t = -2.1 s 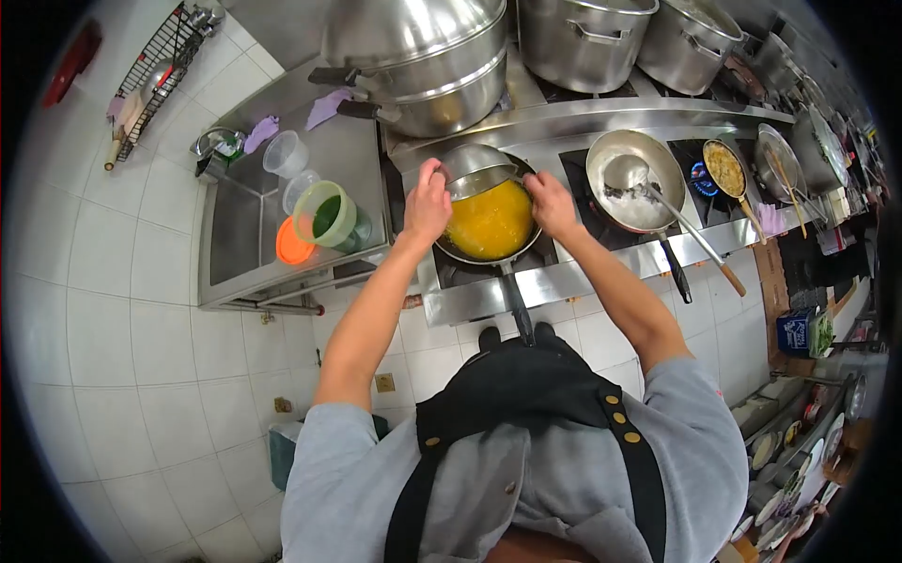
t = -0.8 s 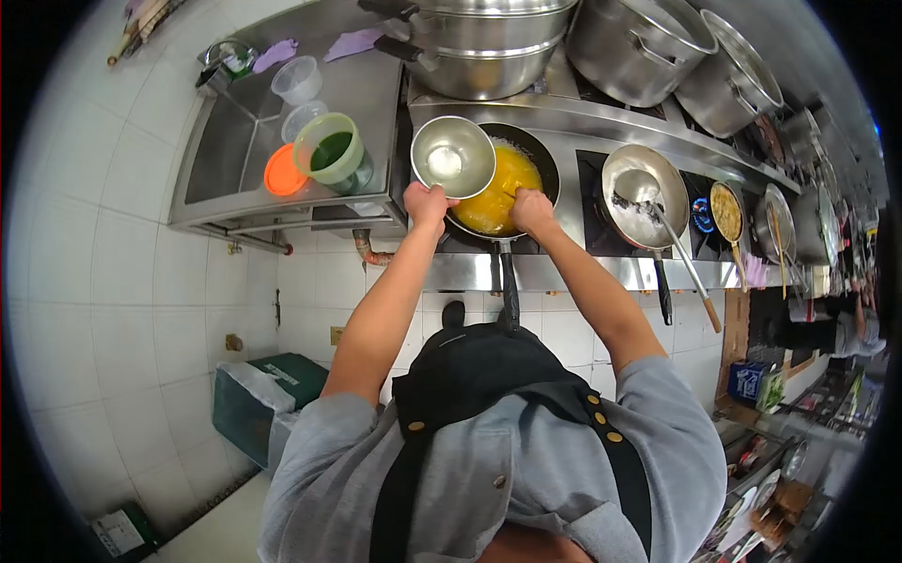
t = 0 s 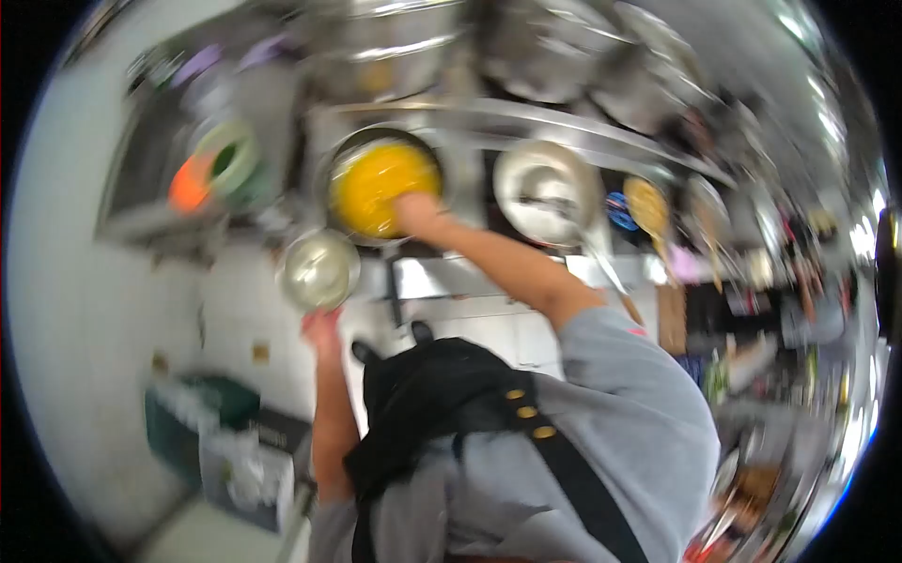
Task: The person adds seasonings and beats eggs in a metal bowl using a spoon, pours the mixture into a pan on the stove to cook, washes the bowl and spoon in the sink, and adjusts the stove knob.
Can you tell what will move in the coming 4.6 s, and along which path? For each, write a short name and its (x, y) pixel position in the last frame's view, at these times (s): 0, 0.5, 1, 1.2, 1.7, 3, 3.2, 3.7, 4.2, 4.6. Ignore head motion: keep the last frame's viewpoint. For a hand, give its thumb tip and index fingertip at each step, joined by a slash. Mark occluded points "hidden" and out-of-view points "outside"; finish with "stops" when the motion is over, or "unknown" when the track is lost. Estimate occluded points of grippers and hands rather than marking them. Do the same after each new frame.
small steel mixing bowl: (318, 270) (324, 261) (337, 241) (337, 241) (337, 241) (329, 261) (316, 268) (203, 343) (127, 292) (107, 236)
metal spoon: (398, 202) (403, 206) (363, 215) (370, 214) (392, 211) (366, 187) (400, 185) (351, 176) (191, 157) (133, 108)
orange stove knob: hidden (375, 309) (421, 292) (414, 290) (408, 293) (396, 302) (396, 302) (396, 302) hidden hidden
left hand: (323, 303)/(320, 300) (305, 302)/(302, 309) (390, 292)/(404, 291) (392, 293)/(400, 292) (391, 294)/(399, 295) (307, 300)/(304, 301) (296, 302)/(296, 311) (185, 370)/(184, 366) (107, 317)/(108, 315) (88, 254)/(87, 256)
right hand: (405, 213)/(406, 209) (427, 198)/(430, 196) (424, 171)/(428, 166) (433, 169)/(438, 164) (448, 173)/(453, 168) (402, 177)/(406, 174) (432, 181)/(437, 175) (393, 188)/(395, 186) (218, 162)/(219, 165) (155, 109)/(158, 108)

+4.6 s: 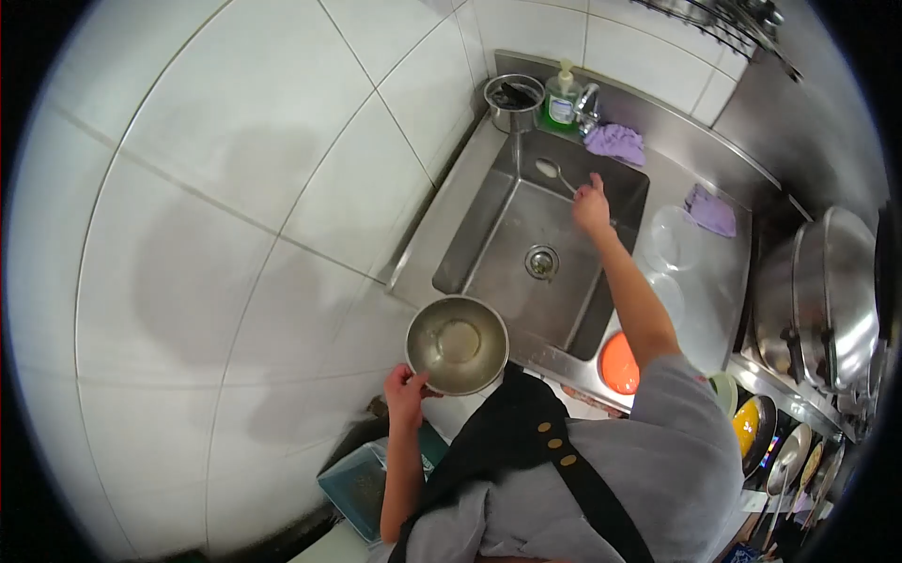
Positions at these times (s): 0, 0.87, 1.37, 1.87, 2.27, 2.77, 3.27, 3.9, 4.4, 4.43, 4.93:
small steel mixing bowl: (457, 345) (491, 241) (454, 245) (451, 248) (482, 242) (553, 204) (570, 199) (541, 185) (551, 191) (556, 193) (580, 191)
metal spoon: (557, 175) (548, 257) (552, 311) (550, 170) (550, 178) (572, 132) (555, 127) (567, 229) (566, 289) (565, 293) (579, 159)
left hand: (425, 371)/(423, 373) (461, 240)/(454, 246) (423, 241)/(421, 243) (417, 243)/(415, 243) (445, 236)/(443, 239) (520, 196)/(523, 196) (535, 185)/(536, 183) (515, 162)/(515, 157) (518, 182)/(521, 177) (524, 184)/(528, 179) (557, 168)/(559, 159)
right hand: (579, 194)/(580, 193) (578, 163)/(576, 153) (534, 292)/(538, 297) (546, 183)/(541, 184) (556, 198)/(554, 202) (588, 158)/(591, 158) (578, 154)/(577, 156) (566, 240)/(565, 239) (565, 299)/(572, 297) (565, 302)/(572, 300) (589, 183)/(590, 180)

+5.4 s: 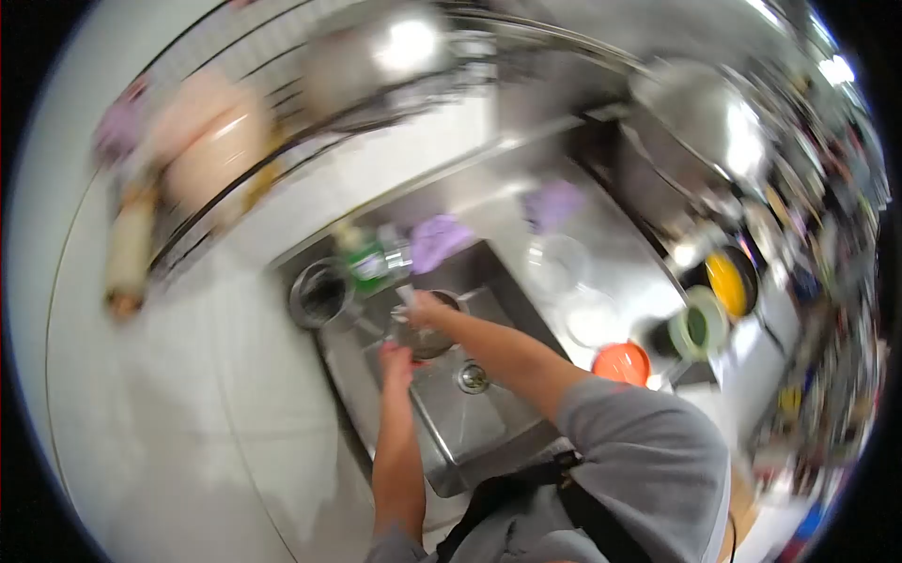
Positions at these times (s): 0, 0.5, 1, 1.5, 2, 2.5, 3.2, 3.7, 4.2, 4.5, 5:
small steel mixing bowl: (426, 325) (423, 313) (421, 340) (446, 332) (429, 334) (422, 356) (462, 426) (445, 409) (466, 406) (460, 412) (767, 453)
metal spoon: (406, 298) (408, 292) (411, 286) (414, 279) (443, 290) (470, 358) (528, 407) (505, 402) (601, 330) (608, 328) (608, 328)
left hand: (408, 347)/(403, 337) (404, 337)/(396, 334) (404, 354)/(402, 346) (440, 352)/(452, 347) (419, 355)/(405, 354) (399, 392)/(392, 380) (420, 424)/(418, 423) (408, 415)/(405, 409) (434, 429)/(432, 424) (442, 432)/(435, 414) (762, 443)/(760, 443)
right hand: (401, 322)/(404, 317) (412, 330)/(410, 317) (426, 338)/(425, 333) (422, 293)/(414, 281) (397, 278)/(383, 265) (453, 342)/(450, 338) (520, 375)/(519, 368) (532, 397)/(532, 391) (612, 344)/(612, 341) (697, 425)/(692, 430) (667, 513)/(663, 511)

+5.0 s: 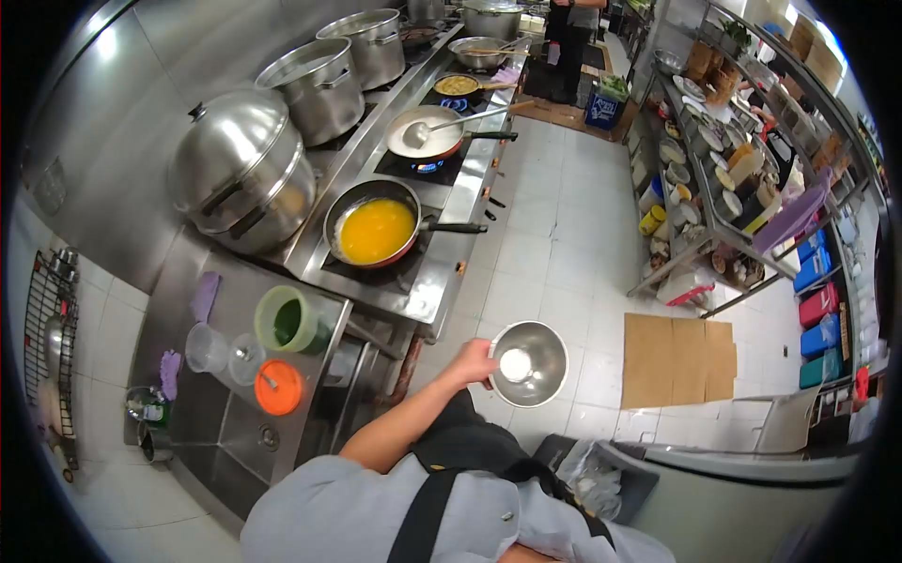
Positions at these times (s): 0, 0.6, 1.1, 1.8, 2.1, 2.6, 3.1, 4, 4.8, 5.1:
small steel mixing bowl: (527, 363) (639, 197) (740, 50) hidden hidden hidden hidden hidden hidden hidden
orange stove knob: (486, 191) (486, 191) (486, 191) (486, 191) (486, 191) (477, 191) (475, 199) (473, 205) (475, 201) (479, 191)
left hand: (496, 362)/(501, 360) (610, 187)/(612, 192) (567, 185)/(561, 195) (602, 179)/(598, 188) (586, 188)/(575, 200) (473, 192)/(475, 193) (471, 203)/(472, 200) (472, 207)/(467, 214) (472, 205)/(468, 213) (474, 198)/(474, 200)
right hand: (525, 452)/(526, 450) (660, 212)/(665, 199) (753, 59)/(754, 65) (736, 30)/(741, 31) (675, 36)/(672, 35) (599, 191)/(598, 192) (602, 198)/(600, 194) stops

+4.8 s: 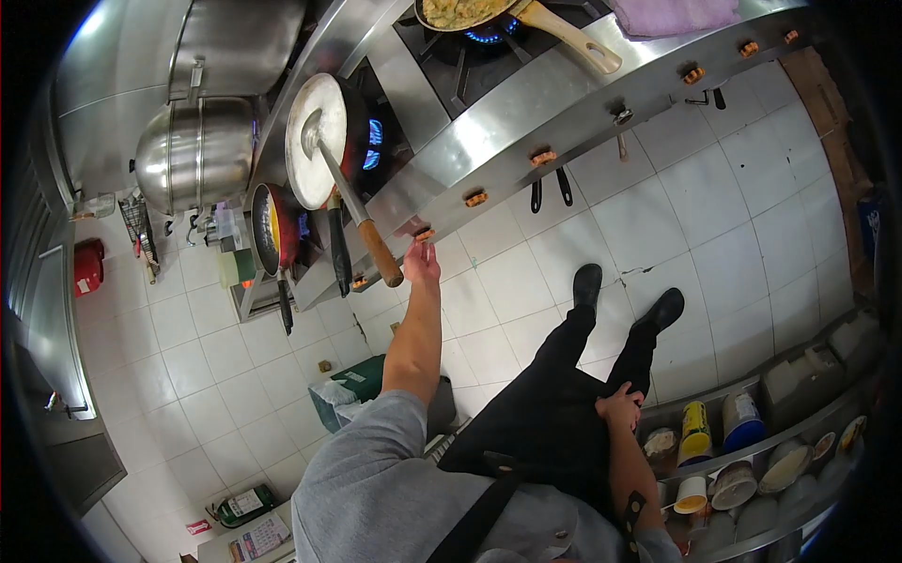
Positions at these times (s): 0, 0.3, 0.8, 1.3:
left hand: (411, 241)/(413, 239) (416, 236)/(423, 232) (416, 232)/(425, 231) (557, 354)/(542, 335)
right hand: (600, 401)/(633, 383) (600, 402)/(633, 384) (603, 400)/(636, 383) (680, 369)/(690, 353)

